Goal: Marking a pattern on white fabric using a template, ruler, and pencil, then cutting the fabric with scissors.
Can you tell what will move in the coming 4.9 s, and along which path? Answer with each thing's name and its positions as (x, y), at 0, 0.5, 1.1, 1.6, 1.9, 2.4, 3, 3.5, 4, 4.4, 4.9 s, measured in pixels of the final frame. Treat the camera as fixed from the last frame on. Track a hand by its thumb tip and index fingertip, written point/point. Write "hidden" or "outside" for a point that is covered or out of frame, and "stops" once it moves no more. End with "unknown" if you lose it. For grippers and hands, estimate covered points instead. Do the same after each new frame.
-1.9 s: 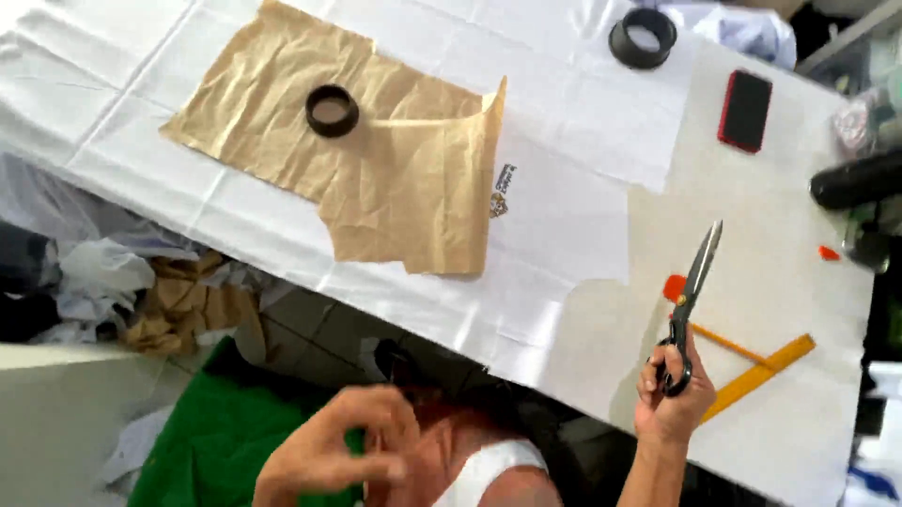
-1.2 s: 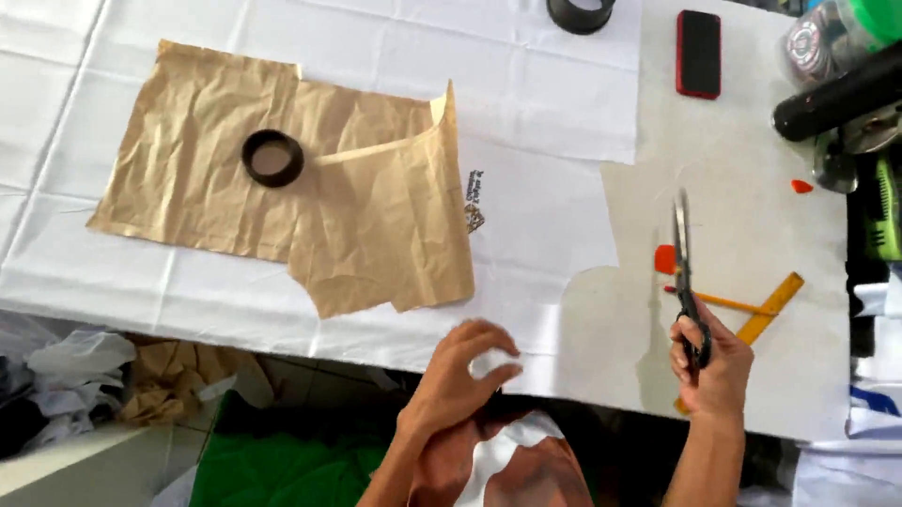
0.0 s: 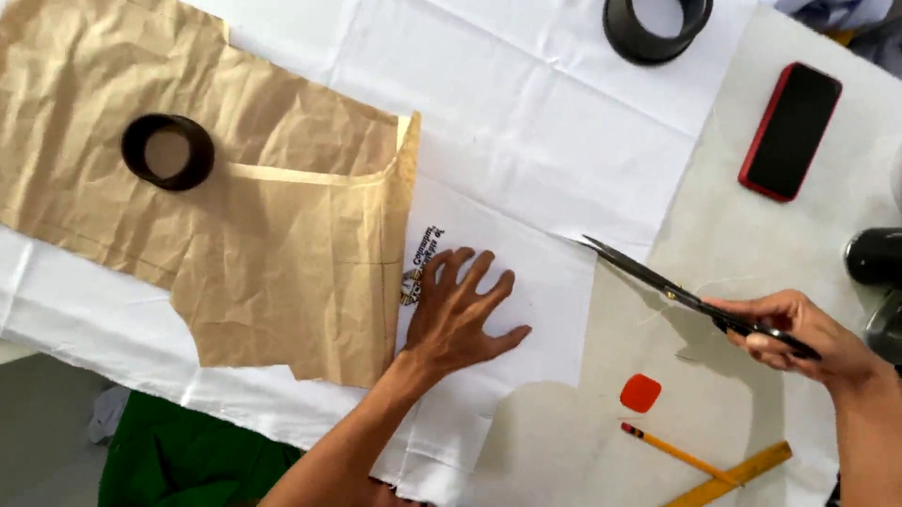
black tailor's scissors: (679, 294) (649, 272) (635, 266) (635, 266) (638, 266) (629, 261) (618, 258) (611, 256) (600, 252) (594, 253) (583, 249)
right hand: (743, 343)/(704, 303) (722, 313)/(675, 279) (699, 309)/(662, 274) (701, 315)/(668, 272) (705, 317)/(671, 273) (698, 312)/(664, 268) (687, 309)/(654, 265) (675, 307)/(644, 263) (661, 306)/(631, 262) (652, 308)/(622, 262) (638, 306)/(612, 262)

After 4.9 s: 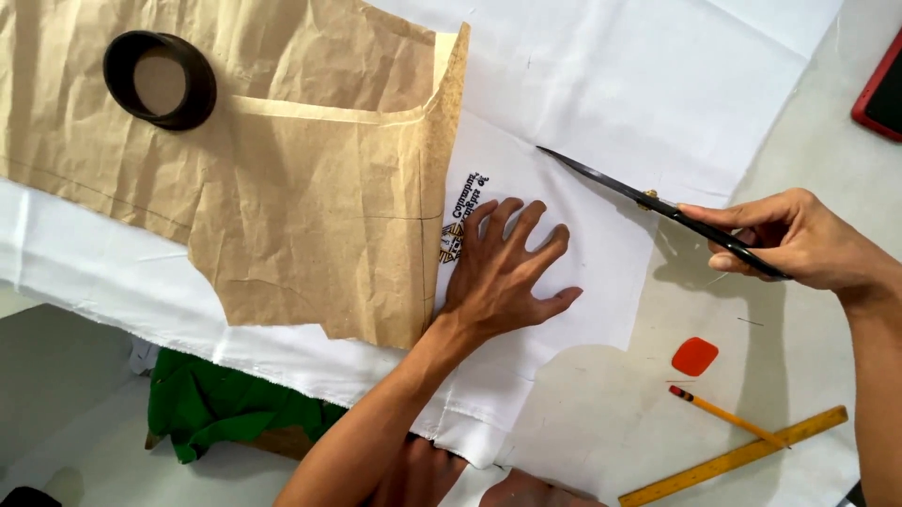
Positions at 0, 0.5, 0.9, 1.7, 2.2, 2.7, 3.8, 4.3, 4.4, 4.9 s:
black tailor's scissors: (647, 200) (639, 202) (635, 197) (616, 217) (599, 226) (582, 234) (563, 230) (553, 227) (550, 229) (539, 221)
left hand: (574, 283)/(555, 238) (576, 284)/(557, 239) (575, 283)/(556, 239) (576, 276)/(560, 234) (574, 278)/(558, 232) (571, 270)/(562, 225) (522, 273)/(544, 226) (487, 266)/(534, 232) (486, 262)/(532, 231) (487, 255)/(533, 229)
right hand: (709, 268)/(680, 215) (699, 270)/(672, 216) (695, 263)/(668, 212) (656, 292)/(645, 238) (628, 299)/(623, 248) (601, 310)/(603, 258) (572, 314)/(583, 258) (550, 314)/(569, 265) (547, 318)/(565, 272) (526, 308)/(551, 261)

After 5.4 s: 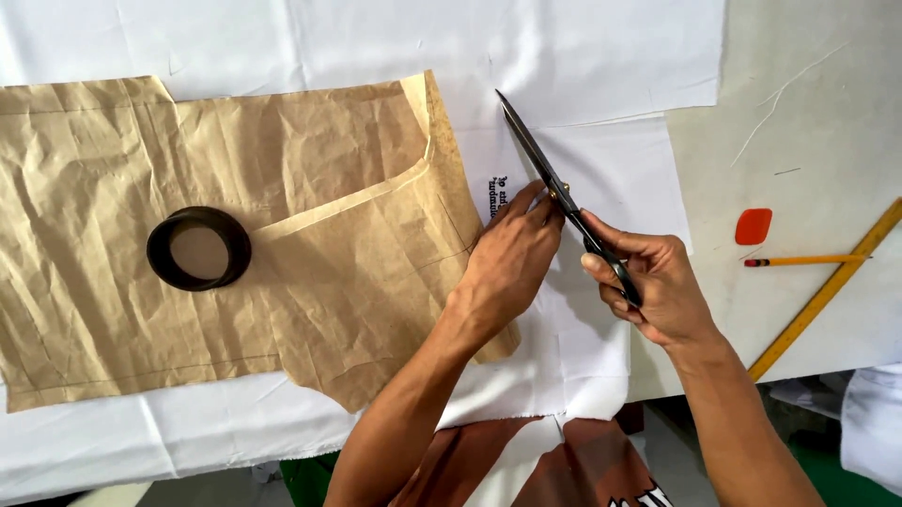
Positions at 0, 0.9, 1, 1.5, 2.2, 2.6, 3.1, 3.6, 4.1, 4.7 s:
black tailor's scissors: (560, 192) (542, 188) (542, 187) (535, 180) (530, 176) (530, 174) (540, 187) (665, 242) (705, 220) (732, 173)
brown paper pattern template: (254, 242) (254, 242) (254, 242) (254, 242) (254, 242) (254, 242) (254, 242) (254, 242) (250, 238) (404, 312)
left hand: (524, 246)/(560, 210) (495, 249)/(532, 246) (495, 248)/(532, 249) (500, 250)/(535, 252) (506, 242)/(533, 243) (508, 241)/(528, 247) (515, 252)/(545, 253) (278, 349)/(258, 351) (334, 341)/(284, 358) (820, 414)/(783, 348)
right hand: (588, 265)/(584, 224) (557, 261)/(559, 221) (557, 259)/(561, 219) (543, 251)/(549, 211) (537, 247)/(545, 208) (538, 238)/(545, 201) (548, 251)/(552, 213) (662, 314)/(672, 268) (716, 289)/(718, 241) (754, 231)/(747, 185)

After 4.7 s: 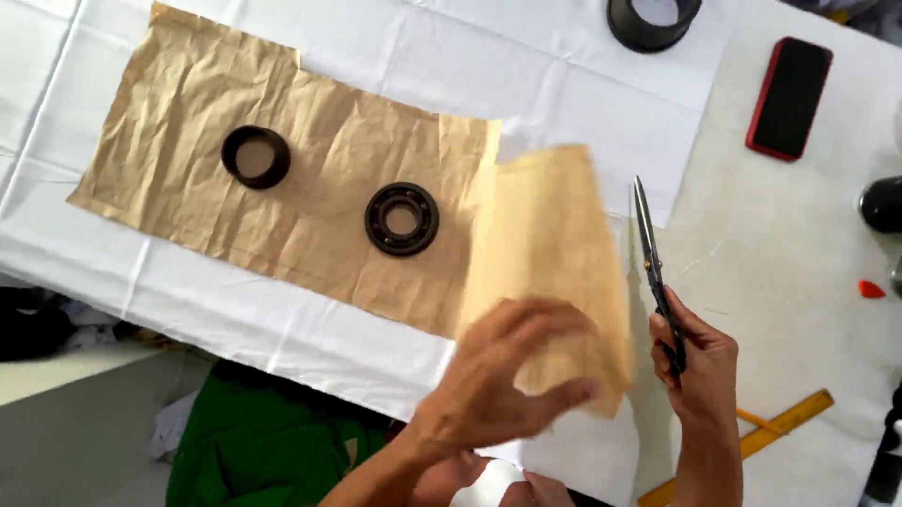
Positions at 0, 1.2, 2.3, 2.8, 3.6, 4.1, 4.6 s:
black tailor's scissors: (653, 268) (595, 223) (585, 214) (541, 217) (523, 218) stops
left hand: (600, 387)/(590, 327) (488, 171)/(489, 147) (484, 168)/(485, 147) stops
right hand: (656, 320)/(665, 285) (655, 268)/(624, 235) (628, 270)/(618, 230) (563, 271)/(559, 242) (529, 273)/(534, 243) (519, 273)/(531, 244) (516, 273)/(530, 243)

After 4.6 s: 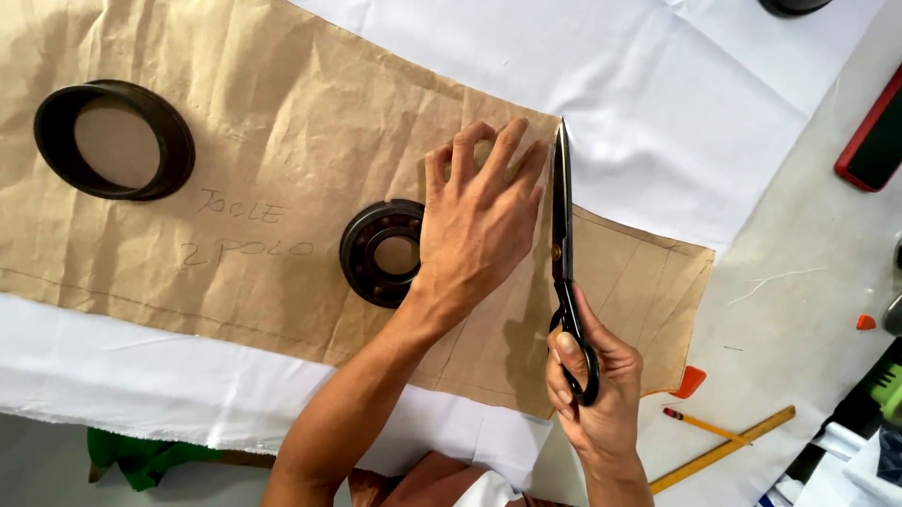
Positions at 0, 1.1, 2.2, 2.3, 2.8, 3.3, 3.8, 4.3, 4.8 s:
black tailor's scissors: (562, 253) (691, 173) (690, 154) (688, 154) (675, 149) (667, 144) (650, 143) (639, 147) (623, 137)
left hand: (528, 184)/(536, 151) (504, 186)/(541, 137) (512, 174)/(536, 144) (512, 172)/(534, 143) (512, 178)/(537, 146) (510, 181)/(529, 155) (506, 186)/(524, 167) (527, 179)/(533, 163) (438, 144)/(430, 114)
right hand: (561, 340)/(574, 287) (773, 231)/(724, 174) (773, 215)/(731, 147) (768, 214)/(727, 144) (757, 212)/(718, 142) (748, 210)/(710, 141) (731, 210)/(691, 142) (715, 210)/(676, 146) (698, 198)/(659, 137)

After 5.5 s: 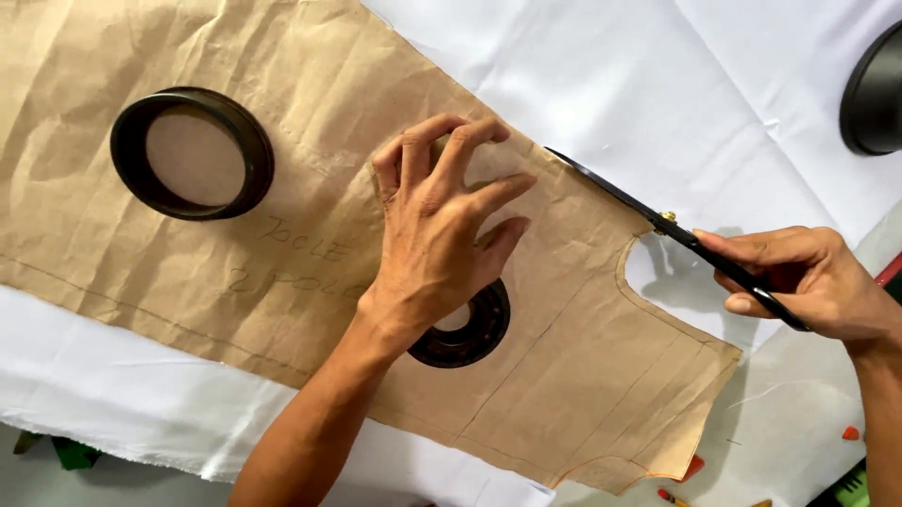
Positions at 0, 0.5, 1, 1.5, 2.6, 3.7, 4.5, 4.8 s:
black tailor's scissors: (664, 224) (657, 221) (644, 211) (648, 214) (629, 214) (611, 200) (588, 185) (587, 181)
left hand: (521, 219)/(531, 190) (520, 218)/(530, 188) (516, 211)/(529, 188) (508, 215)/(524, 189) (505, 214)/(521, 185) (446, 159)/(438, 122) (455, 165)/(444, 122) (455, 163)/(442, 122)
right hand: (729, 309)/(703, 233) (721, 308)/(698, 229) (709, 300)/(686, 221) (708, 307)/(692, 227) (678, 304)/(667, 229) (665, 293)/(649, 217) (640, 277)/(625, 202) (638, 275)/(626, 202)

